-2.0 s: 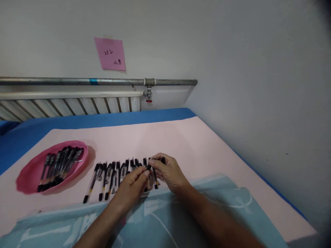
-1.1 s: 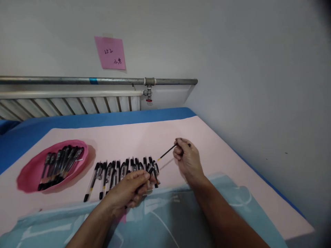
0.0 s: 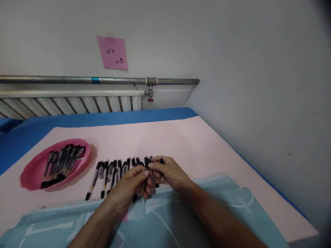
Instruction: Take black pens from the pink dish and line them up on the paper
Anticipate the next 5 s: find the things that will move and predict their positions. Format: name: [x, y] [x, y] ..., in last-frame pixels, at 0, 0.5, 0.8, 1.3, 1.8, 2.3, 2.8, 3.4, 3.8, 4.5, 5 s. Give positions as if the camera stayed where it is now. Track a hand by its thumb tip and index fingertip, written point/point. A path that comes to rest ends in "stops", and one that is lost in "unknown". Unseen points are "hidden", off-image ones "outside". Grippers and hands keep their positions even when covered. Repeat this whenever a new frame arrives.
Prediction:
clear pen barrel with black grip: [142, 181] [164, 163] [165, 169] [161, 167] stops
pen cap with black clip: [161, 161] [178, 149] [173, 152] [164, 151] [164, 152] [173, 168] [170, 165] [164, 167] stops
left hand: [151, 170]/[152, 177] [148, 168]/[149, 170] [145, 166]/[146, 168] [144, 167]/[146, 169] [145, 168]/[147, 171] [144, 171]/[146, 173] [144, 174]/[145, 177] [144, 175]/[145, 179] [143, 173]/[145, 174] [143, 174]/[144, 175] [136, 168]/[138, 169]
right hand: [149, 164]/[152, 165] [165, 150]/[168, 153] [163, 154]/[168, 156] [157, 154]/[161, 158] [157, 153]/[161, 158] [170, 174]/[171, 177] [168, 166]/[167, 164] [167, 159]/[164, 160] [162, 155]/[154, 151] [162, 157]/[156, 155] [169, 163]/[163, 162]

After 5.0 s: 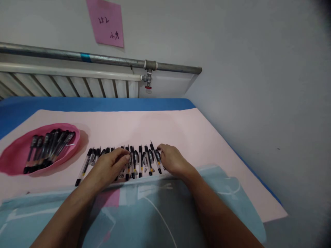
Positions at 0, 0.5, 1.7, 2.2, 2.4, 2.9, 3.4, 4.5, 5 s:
clear pen barrel with black grip: hidden hidden [92, 138] [138, 166] [139, 166] [138, 167] [134, 171] [136, 168] [137, 166]
pen cap with black clip: hidden hidden [95, 124] [147, 150] [147, 150] [147, 151] [168, 137] [158, 151] [156, 151]
left hand: [129, 156]/[131, 157] [118, 149]/[120, 150] [95, 134]/[95, 136] [144, 156]/[144, 163] [143, 156]/[144, 163] [144, 155]/[142, 164] [144, 155]/[149, 162] [145, 158]/[143, 167] [145, 158]/[143, 167]
right hand: [163, 152]/[157, 151] [162, 153]/[157, 151] [161, 144]/[157, 145] [148, 146]/[142, 149] [148, 146]/[144, 151] [148, 146]/[145, 151] [166, 136]/[165, 137] [146, 149]/[147, 150] [144, 150]/[145, 149]

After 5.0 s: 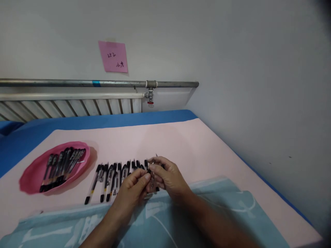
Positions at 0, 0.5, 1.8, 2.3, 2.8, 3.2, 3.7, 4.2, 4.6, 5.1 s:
clear pen barrel with black grip: [144, 182] [144, 182] [144, 182] [144, 181] [143, 183] [141, 190] [170, 160] [173, 171] [168, 173] [168, 173]
pen cap with black clip: [161, 166] hidden hidden hidden [187, 158] [185, 157] [183, 156] [179, 157] [176, 157] [173, 158]
black ink refill: hidden hidden hidden [151, 169] [174, 158] [154, 192] [174, 165] [176, 169] [172, 171] [171, 171]
left hand: [151, 173]/[149, 183] [152, 174]/[150, 184] [151, 173]/[149, 181] [152, 173]/[147, 182] [152, 175]/[149, 182] [150, 174]/[153, 178] [146, 172]/[149, 171] [147, 172]/[151, 175] [148, 173]/[152, 176] [148, 174]/[151, 178]

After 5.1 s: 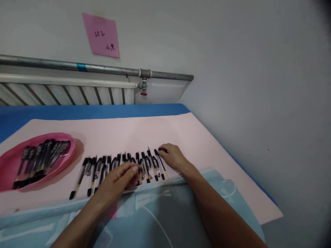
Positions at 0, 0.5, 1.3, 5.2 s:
pen cap with black clip: [164, 150] [173, 162] [172, 167] [157, 164]
left hand: [139, 166]/[142, 171] [139, 167]/[142, 171] [139, 168]/[141, 174] [129, 167]/[134, 166]
right hand: [160, 151]/[157, 151] [172, 164]/[170, 167] [171, 171]/[170, 174] unknown

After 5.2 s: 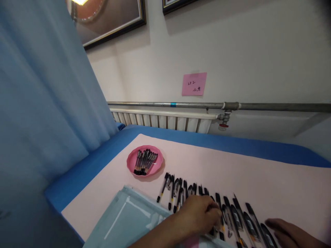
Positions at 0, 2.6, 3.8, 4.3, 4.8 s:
left hand: [218, 210]/[220, 211] [213, 212]/[218, 209] [146, 150]/[145, 148] [141, 155]/[139, 157] unknown

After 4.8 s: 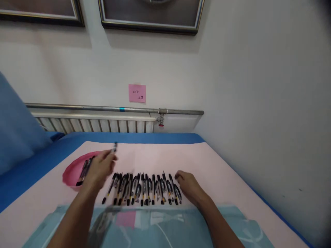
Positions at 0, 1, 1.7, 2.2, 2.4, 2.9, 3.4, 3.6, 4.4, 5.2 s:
clear pen barrel with black grip: hidden [177, 168] [170, 172] [169, 174] [169, 173] [169, 174] [170, 174] [169, 173] [171, 177] [169, 176]
pen cap with black clip: hidden [188, 153] [178, 162] [173, 165] [173, 164] [174, 163] [176, 164] [182, 173] [188, 165] [195, 164]
black ink refill: hidden hidden hidden hidden hidden hidden hidden hidden [180, 165] [193, 153]
right hand: [178, 177]/[173, 178] [188, 148]/[185, 147] [172, 160]/[171, 162] [171, 163]/[168, 166] [172, 162]/[171, 164] [173, 163]/[171, 165] [173, 163]/[173, 164] [174, 163]/[172, 164] [185, 154]/[185, 157] [187, 156]/[189, 159]

